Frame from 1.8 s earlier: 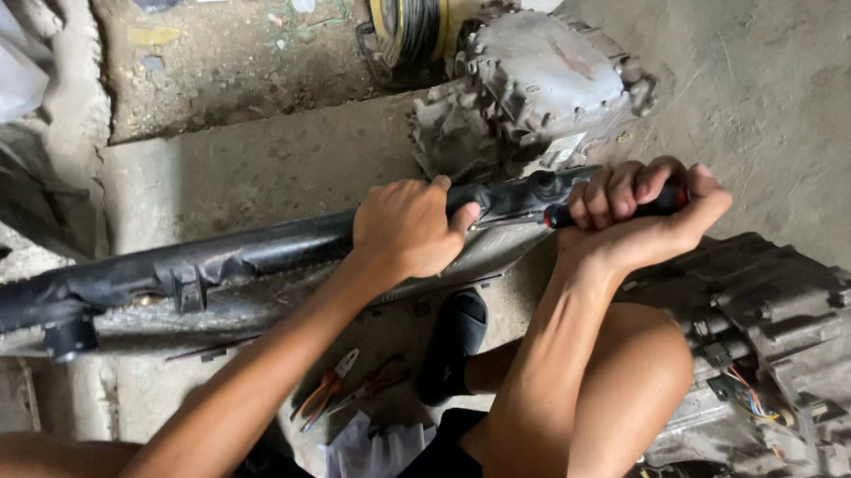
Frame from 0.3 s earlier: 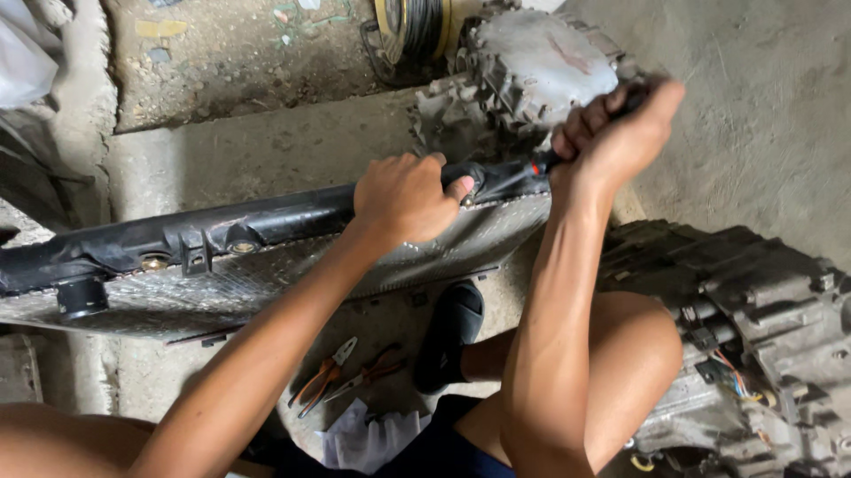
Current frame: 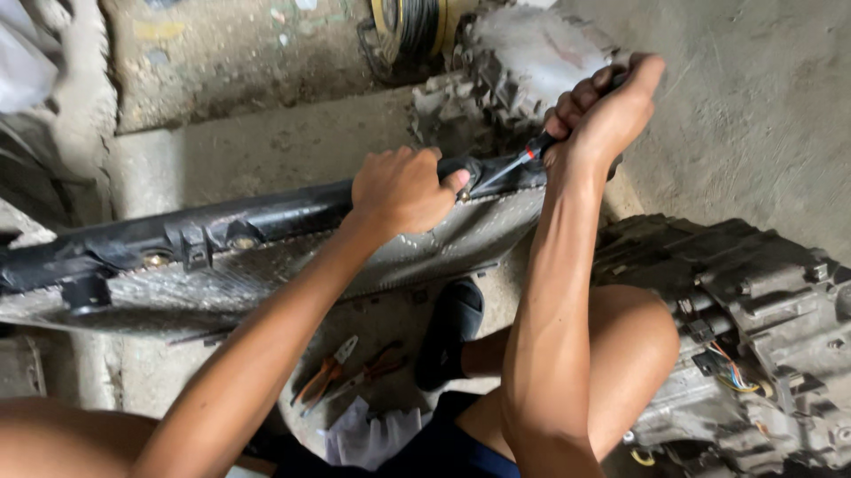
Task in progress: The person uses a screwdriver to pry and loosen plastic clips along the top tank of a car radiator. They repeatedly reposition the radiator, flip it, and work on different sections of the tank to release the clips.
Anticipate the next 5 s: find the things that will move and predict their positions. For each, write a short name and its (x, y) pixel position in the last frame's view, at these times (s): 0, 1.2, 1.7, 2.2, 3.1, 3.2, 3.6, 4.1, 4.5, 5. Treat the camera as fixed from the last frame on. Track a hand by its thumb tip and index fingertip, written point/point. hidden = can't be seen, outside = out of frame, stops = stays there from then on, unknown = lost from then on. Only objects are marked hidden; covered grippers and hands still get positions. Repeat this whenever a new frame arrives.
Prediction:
car radiator with black plastic tank: (266, 259) (332, 244) (277, 246) (297, 261) (262, 294) (242, 295) (191, 303) (130, 271) (120, 238) (170, 217)
screwdriver with black and red handle: (539, 149) (643, 176) (620, 188) (518, 263) (409, 310) (395, 310) (337, 280) (325, 202) (353, 177) (436, 180)
left hand: (465, 177)/(432, 180) (436, 206)/(423, 179) (365, 167)/(340, 125) (325, 250)/(321, 207) (230, 314)/(223, 253) (198, 320)/(186, 256) (104, 332)/(68, 299) (83, 243)/(12, 213) (78, 172)/outside (131, 108)/(77, 111)
right hand: (654, 58)/(609, 91) (729, 85)/(700, 124) (619, 104)/(605, 137) (480, 187)/(470, 224) (377, 231)/(372, 264) (356, 230)/(352, 261) (271, 177)/(281, 229) (294, 114)/(269, 144) (347, 108)/(313, 145) (455, 92)/(407, 148)

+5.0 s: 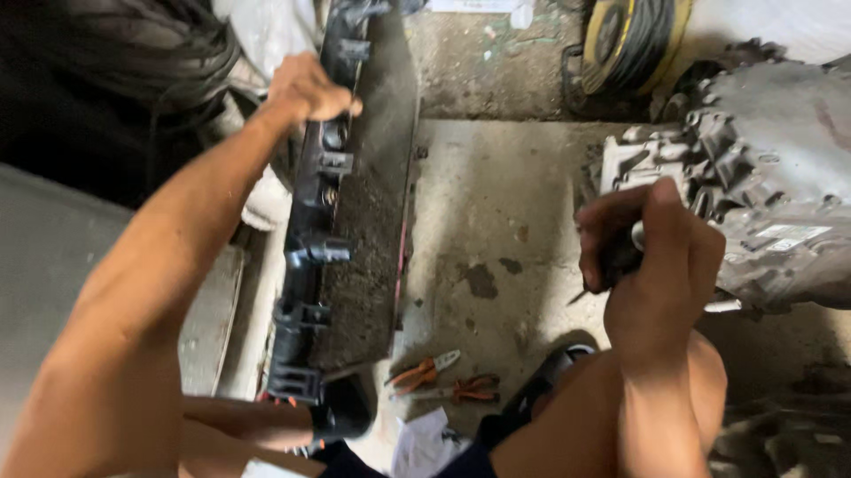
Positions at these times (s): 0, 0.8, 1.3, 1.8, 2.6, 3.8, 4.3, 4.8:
car radiator with black plastic tank: (352, 199) (355, 165) (332, 153) (333, 153) (339, 161) (344, 163) (377, 163) (346, 163)
screwdriver with black and red handle: (612, 266) (550, 280) (495, 304) (351, 353) (312, 371) (427, 357) (462, 361) (463, 364)
left hand: (356, 108)/(321, 102) (350, 94)/(338, 105) (343, 177)/(318, 132) (375, 210)/(321, 134) (366, 224)/(319, 144) (360, 219)/(325, 136) (396, 208)/(349, 126) (368, 222)/(324, 137)
right hand: (675, 183)/(590, 220) (553, 259)/(550, 260) (524, 248)/(529, 279) (403, 281)/(409, 340) (330, 363)/(367, 359) (454, 386)/(438, 348) (490, 389)/(468, 349) (487, 387)/(472, 346)

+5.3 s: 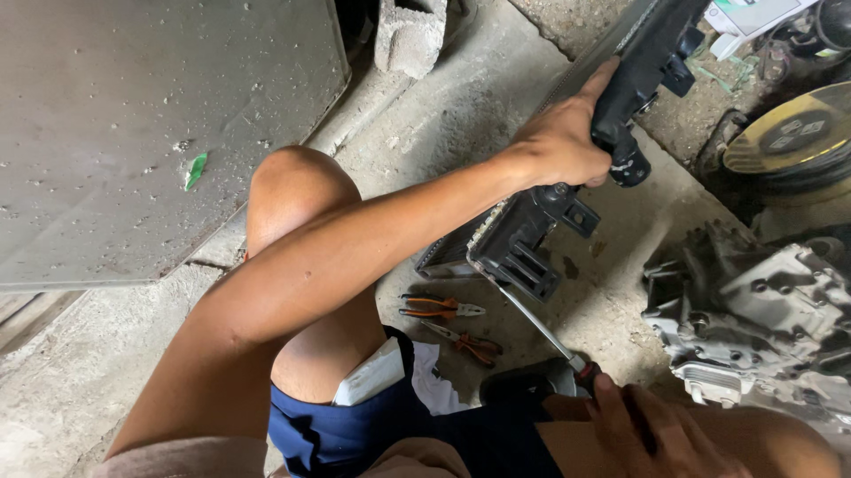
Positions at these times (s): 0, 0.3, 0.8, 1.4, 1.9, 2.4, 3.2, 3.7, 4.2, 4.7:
car radiator with black plastic tank: (618, 106) (614, 100) (616, 94) (617, 96) (615, 102) (620, 104) (620, 101) (617, 98) (608, 87) (618, 93)
screwdriver with black and red handle: (585, 372) (566, 370) (575, 369) (575, 373) (575, 371) (564, 359) (578, 363) (568, 361) (593, 385) (601, 369)
left hand: (584, 178)/(603, 59) (578, 174)/(602, 51) (583, 172)/(605, 47) (581, 172)/(605, 51) (583, 175)/(606, 56) (591, 175)/(617, 55) (587, 174)/(609, 55) (590, 175)/(608, 57) (584, 162)/(595, 39) (599, 163)/(606, 43)
right hand: (607, 425)/(608, 380) (578, 429)/(576, 375) (588, 412)/(587, 364) (587, 407)/(589, 357) (588, 403)/(590, 357) (574, 414)/(567, 345) (600, 415)/(591, 357) (594, 416)/(572, 351) (618, 426)/(602, 363) (645, 450)/(615, 382)

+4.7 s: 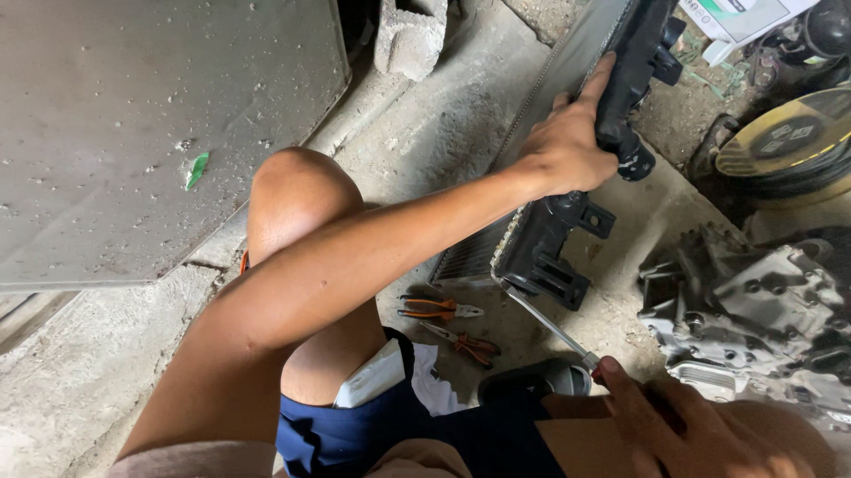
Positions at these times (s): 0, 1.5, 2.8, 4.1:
car radiator with black plastic tank: (616, 96) (612, 94) (612, 78) (595, 95)
screwdriver with black and red handle: (598, 368) (625, 397) (666, 342) (710, 263)
left hand: (597, 165)/(604, 47) (591, 167)/(594, 47) (589, 167)/(640, 141) (598, 184)/(623, 124)
right hand: (642, 447)/(613, 381) (656, 450)/(689, 436) (790, 298)/(672, 310) outside/(830, 169)

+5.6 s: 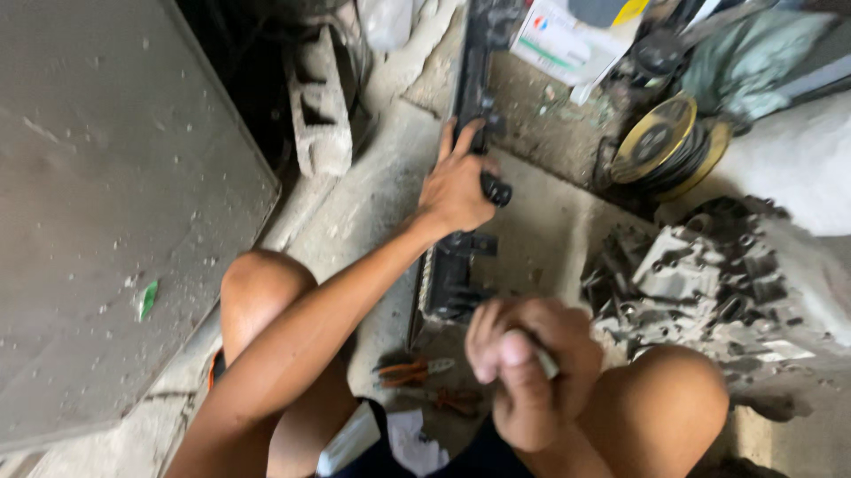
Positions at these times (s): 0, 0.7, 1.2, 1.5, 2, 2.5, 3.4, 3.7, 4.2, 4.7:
car radiator with black plastic tank: (468, 119) (473, 119) (473, 124) (477, 126) stops
screwdriver with black and red handle: (532, 348) (534, 322) (522, 325) (518, 322) (511, 303) (538, 253) (548, 335) (555, 335) (555, 334) (556, 345)
left hand: (482, 205)/(498, 183) (477, 198)/(494, 177) (485, 197)/(500, 174) (498, 197)/(507, 175) (497, 201)/(506, 182) (511, 218)/(499, 162) (503, 203)/(514, 181) stops
right hand: (512, 337)/(494, 359) (534, 288)/(510, 338) (543, 277)/(516, 324) (548, 277)/(514, 310) (554, 230)/(523, 278) (589, 179)/(557, 214) (579, 286)/(543, 332) (587, 281)/(546, 331) (585, 285)/(542, 334) (590, 301)/(544, 313)

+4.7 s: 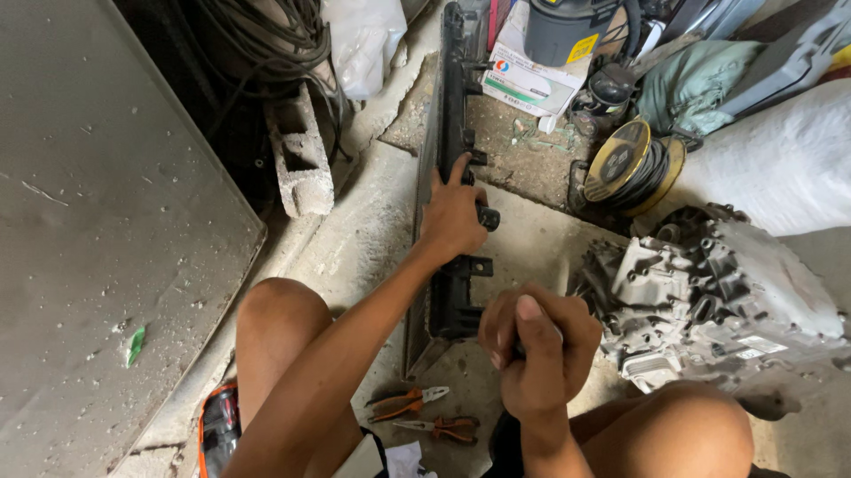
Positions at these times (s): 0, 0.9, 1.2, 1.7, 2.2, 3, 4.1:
car radiator with black plastic tank: (448, 162) (448, 163) (449, 161) (446, 161) (431, 150) (449, 150) (459, 156)
screwdriver with black and red handle: (515, 345) (514, 335) (518, 315) (475, 317) (459, 307) (520, 314) (524, 313)
left hand: (476, 230)/(485, 208) (476, 230)/(486, 208) (474, 229)/(485, 207) (470, 228)/(478, 203) (474, 216)/(475, 188) (502, 224)/(494, 195) (509, 226)/(493, 192)
right hand: (538, 300)/(504, 317) (536, 284)/(509, 335) (555, 259)/(518, 305) (522, 228)/(494, 272) (488, 210)/(467, 251) (575, 232)/(551, 275) (578, 232)/(542, 275)

